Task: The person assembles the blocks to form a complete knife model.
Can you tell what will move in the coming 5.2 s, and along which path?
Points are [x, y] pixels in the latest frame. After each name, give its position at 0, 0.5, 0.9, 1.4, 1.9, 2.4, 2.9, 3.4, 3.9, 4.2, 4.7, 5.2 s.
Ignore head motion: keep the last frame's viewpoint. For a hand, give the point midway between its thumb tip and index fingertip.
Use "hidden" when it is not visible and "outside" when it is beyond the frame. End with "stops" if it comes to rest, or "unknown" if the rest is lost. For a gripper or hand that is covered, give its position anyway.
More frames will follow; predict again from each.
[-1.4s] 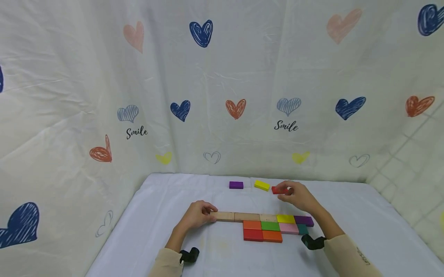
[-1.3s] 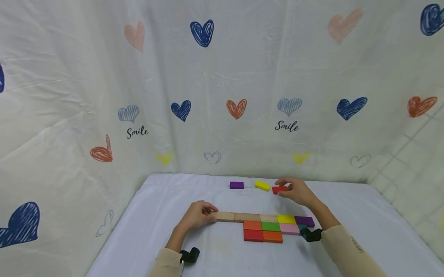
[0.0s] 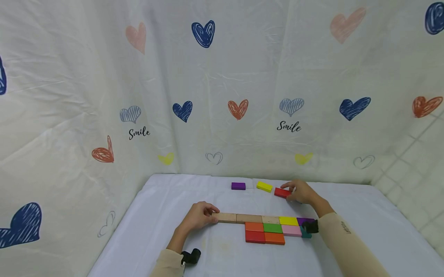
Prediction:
red rectangular block: [283, 193] [285, 193] [286, 196] [291, 208] [295, 227] [297, 237] [295, 240] stops
right hand: [290, 195] [292, 196] [294, 199] [297, 211] [302, 229] [305, 240] [304, 242] [305, 243] [305, 243] [304, 243] [301, 235] [282, 198]

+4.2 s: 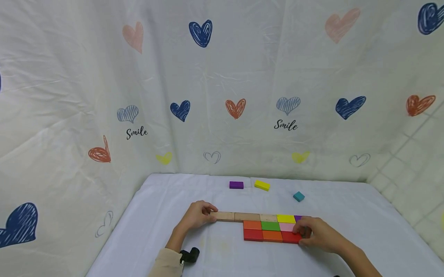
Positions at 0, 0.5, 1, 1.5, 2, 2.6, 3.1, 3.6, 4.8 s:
yellow rectangular block: [262, 185] [262, 185] [262, 185] [262, 185] [261, 185] [263, 187] [266, 190] [270, 196] [268, 240]
right hand: [302, 240] [299, 232] [279, 197] [272, 187] [270, 187] [271, 189] [273, 192] [277, 198] [275, 242]

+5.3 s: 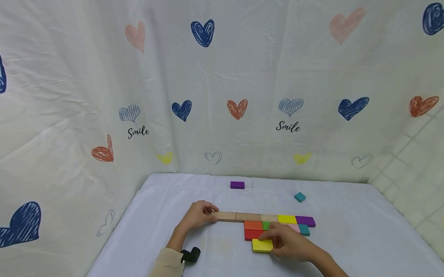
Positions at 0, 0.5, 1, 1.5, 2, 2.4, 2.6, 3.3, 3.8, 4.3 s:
right hand: [269, 248] [266, 248] [265, 249] [265, 248] [265, 248] [261, 214] [257, 200] [249, 186] [246, 185] [246, 185]

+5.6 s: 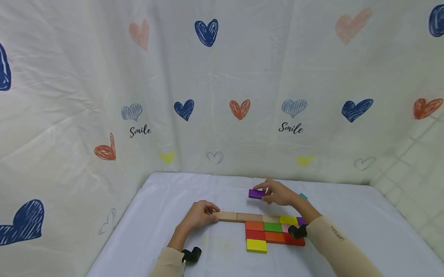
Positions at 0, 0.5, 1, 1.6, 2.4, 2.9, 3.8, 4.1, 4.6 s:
purple rectangular block: [257, 194] [268, 207] [278, 230] [281, 242] [279, 247] stops
right hand: [263, 196] [274, 210] [284, 232] [288, 244] [286, 249] [286, 250] [287, 251] [286, 250] [296, 231]

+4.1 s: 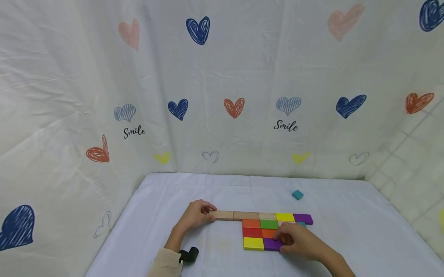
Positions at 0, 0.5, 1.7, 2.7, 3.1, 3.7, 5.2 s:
small teal square block: [298, 195] [298, 195] [298, 195] [297, 195] [297, 196] [303, 197] [295, 243]
right hand: [283, 247] [292, 228] [307, 194] [304, 197] [306, 198] [310, 200] [302, 246]

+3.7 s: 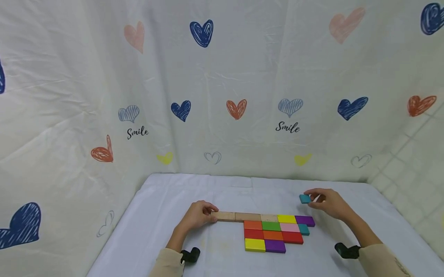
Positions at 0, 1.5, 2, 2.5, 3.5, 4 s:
small teal square block: [305, 199] [297, 244] [293, 247] stops
right hand: [312, 201] [304, 247] [300, 251] stops

